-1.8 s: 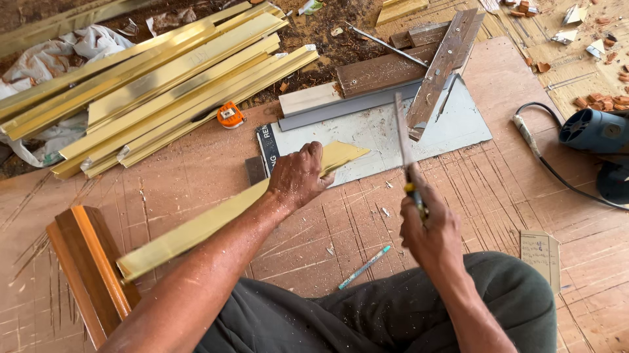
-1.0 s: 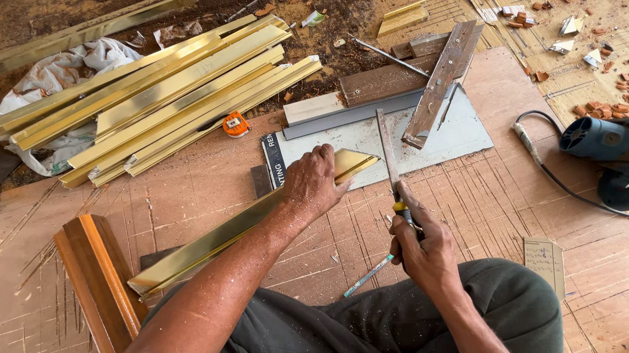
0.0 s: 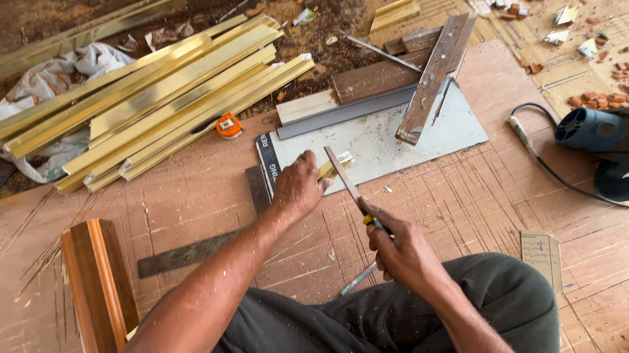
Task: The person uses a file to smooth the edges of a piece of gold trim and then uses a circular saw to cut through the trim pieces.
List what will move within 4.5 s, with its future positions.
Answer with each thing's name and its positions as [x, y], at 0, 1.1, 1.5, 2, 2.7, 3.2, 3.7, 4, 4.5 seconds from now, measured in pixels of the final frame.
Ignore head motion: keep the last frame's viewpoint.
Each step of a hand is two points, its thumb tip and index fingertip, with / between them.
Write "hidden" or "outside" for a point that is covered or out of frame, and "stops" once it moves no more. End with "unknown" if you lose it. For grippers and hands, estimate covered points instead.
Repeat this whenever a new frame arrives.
gold mitred trim piece: [246, 245] [257, 246] [267, 242] [242, 227] [235, 176] [245, 187] [247, 223] [243, 238] [239, 246]
file with black and yellow handle: [362, 204] [397, 185] [414, 173] [394, 170] [408, 171] [402, 171] [412, 173] stops
left hand: [328, 181]/[310, 162] [354, 191]/[335, 187] [358, 195]/[342, 186] [364, 207]/[344, 196] [348, 200]/[326, 179] [349, 196]/[317, 188] [353, 194]/[327, 211] [353, 196]/[329, 220] [360, 214]/[337, 237]
right hand: [374, 228]/[365, 199] [402, 201]/[399, 179] [398, 196]/[411, 179] [381, 199]/[400, 178] [397, 187]/[404, 180] [380, 206]/[398, 180] [395, 195]/[400, 175] [396, 192]/[403, 176] [400, 192]/[401, 180]

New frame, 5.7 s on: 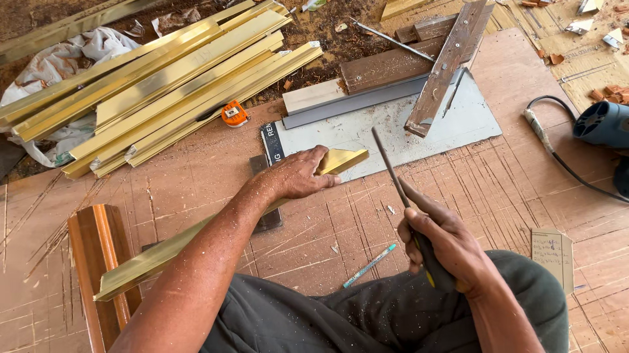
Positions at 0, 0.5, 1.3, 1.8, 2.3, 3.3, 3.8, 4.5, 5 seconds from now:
gold mitred trim piece: [231, 218] [232, 217] [224, 214] [222, 215] [224, 218] [207, 233] [220, 225] [218, 234] [219, 225]
file with black and yellow handle: [409, 211] [407, 217] [409, 224] [410, 201] [393, 205] [386, 203] [389, 199] [397, 185] [393, 190]
left hand: [339, 181]/[325, 156] [347, 180]/[324, 164] [335, 183]/[322, 165] [330, 186]/[319, 170] [333, 191]/[326, 181] [322, 182]/[315, 165] [323, 171]/[308, 156] [324, 162]/[312, 153] [321, 150]/[309, 145]
right hand: [412, 211]/[404, 184] [409, 224]/[399, 192] [415, 226]/[403, 203] [413, 203]/[403, 174] [396, 206]/[387, 174] [381, 213]/[383, 181] [387, 218]/[394, 183] [392, 195]/[396, 162] [396, 198]/[389, 170]

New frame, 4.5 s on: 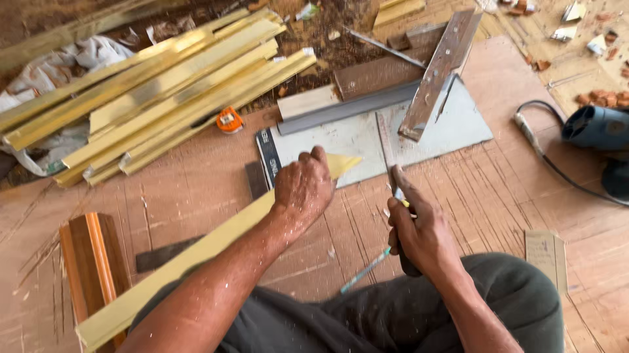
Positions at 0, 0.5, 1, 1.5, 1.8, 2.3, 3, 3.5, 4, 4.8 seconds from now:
gold mitred trim piece: [218, 241] [220, 232] [232, 242] [242, 249] [236, 248] [206, 249] [190, 230] [211, 229] [215, 196] [258, 190]
file with black and yellow handle: [397, 191] [393, 197] [388, 219] [411, 194] [406, 183] [387, 192] [385, 230] [389, 206] [383, 199] [394, 197]
left hand: [324, 169]/[312, 160] [321, 157]/[309, 152] [335, 184]/[316, 166] [349, 206]/[335, 190] [344, 212]/[337, 197] [336, 234]/[330, 228] [310, 199]/[306, 185] [325, 204]/[321, 191] [330, 188]/[342, 166] [333, 208]/[320, 177]
right hand: [393, 202]/[396, 169] [396, 205]/[390, 177] [390, 229]/[389, 193] [405, 195]/[414, 162] [396, 193]/[390, 179] [381, 197]/[377, 199] [387, 236]/[380, 204] [390, 207]/[383, 182] [381, 206]/[371, 184] [378, 201]/[382, 206]

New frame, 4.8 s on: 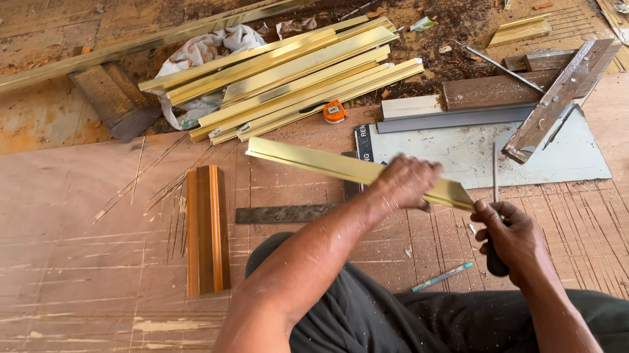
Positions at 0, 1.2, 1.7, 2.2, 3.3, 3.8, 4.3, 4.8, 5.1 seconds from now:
gold mitred trim piece: [359, 174] [319, 102] [334, 130] [343, 141] [491, 191] [522, 214] outside outside outside
file with black and yellow handle: [496, 208] [480, 204] [509, 203] [503, 208] [480, 242] [498, 249] [526, 245] [560, 241] [560, 241]
left hand: [425, 206]/[418, 175] [292, 86]/[314, 71] [316, 106]/[299, 102] [318, 116]/[299, 115] [502, 211]/[484, 162] [485, 248]/[466, 214] outside outside outside
right hand: [479, 207]/[478, 215] [447, 232]/[459, 228] [457, 225]/[478, 223] [458, 226]/[475, 220] [501, 211]/[473, 213] [521, 216]/[505, 216] outside outside outside

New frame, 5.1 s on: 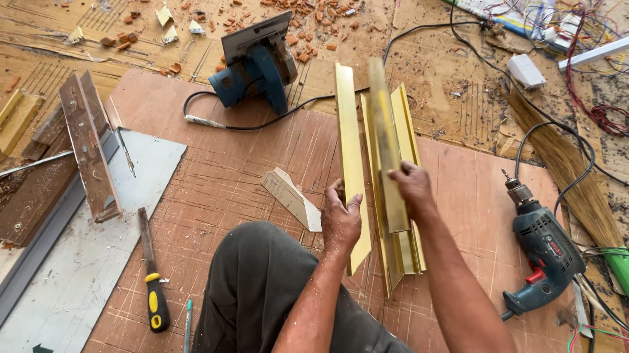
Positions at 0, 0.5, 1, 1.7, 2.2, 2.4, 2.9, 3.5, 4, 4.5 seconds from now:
gold mitred trim piece: [352, 167] [344, 164] [339, 173] [334, 175] [334, 176] [348, 170] [373, 181] [377, 179] [373, 188] [374, 182]
gold mitred trim piece: [387, 147] [364, 160] [346, 169] [342, 171] [341, 173] [353, 165] [377, 179] [382, 177] [378, 185] [378, 179]
gold mitred trim piece: [386, 201] [386, 201] [386, 201] [386, 186] [377, 184] [377, 196] stops
gold mitred trim piece: [412, 175] [412, 175] [412, 175] [412, 175] [412, 175] [409, 175] [410, 179] [390, 171] [385, 176] [383, 176]
left hand: [359, 196]/[340, 182] [353, 194]/[333, 179] [355, 193]/[330, 182] [349, 194]/[326, 186] [360, 199]/[326, 192] [368, 205]/[334, 186] [379, 217]/[356, 192] [372, 205]/[361, 197] [369, 193]/[367, 203] [397, 222]/[362, 198]
right hand: [389, 173]/[392, 175] [366, 199]/[377, 173] [370, 181]/[365, 181] [398, 179]/[402, 174] [364, 190]/[378, 174] [395, 184]/[417, 173] [414, 189]/[421, 189] [396, 177]/[401, 173] [395, 182]/[399, 178] [376, 186]/[400, 179]

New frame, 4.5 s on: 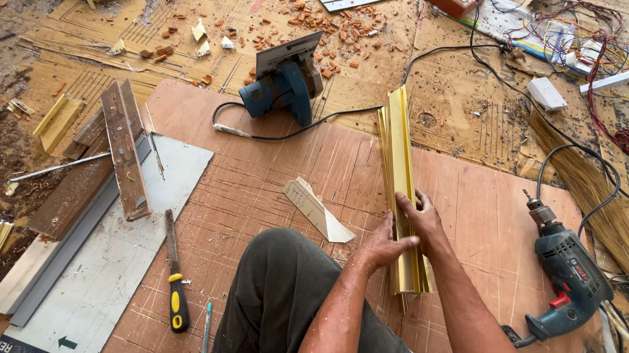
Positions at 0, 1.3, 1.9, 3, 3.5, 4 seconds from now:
gold mitred trim piece: [395, 194] [392, 211] hidden hidden hidden hidden
file with black and yellow handle: [174, 272] [174, 272] [174, 272] [189, 264] [188, 255] [185, 255]
gold mitred trim piece: [399, 192] [395, 208] hidden hidden hidden hidden
gold mitred trim piece: [404, 189] [399, 205] hidden hidden hidden hidden
left hand: [419, 235]/[383, 211] [367, 213]/[338, 181] [189, 278]/[144, 270] outside outside outside
right hand: [398, 199]/[421, 193] [319, 206]/[322, 176] [146, 289]/[133, 256] [190, 309]/[169, 316] [173, 299]/[180, 279] [173, 299]/[176, 279]

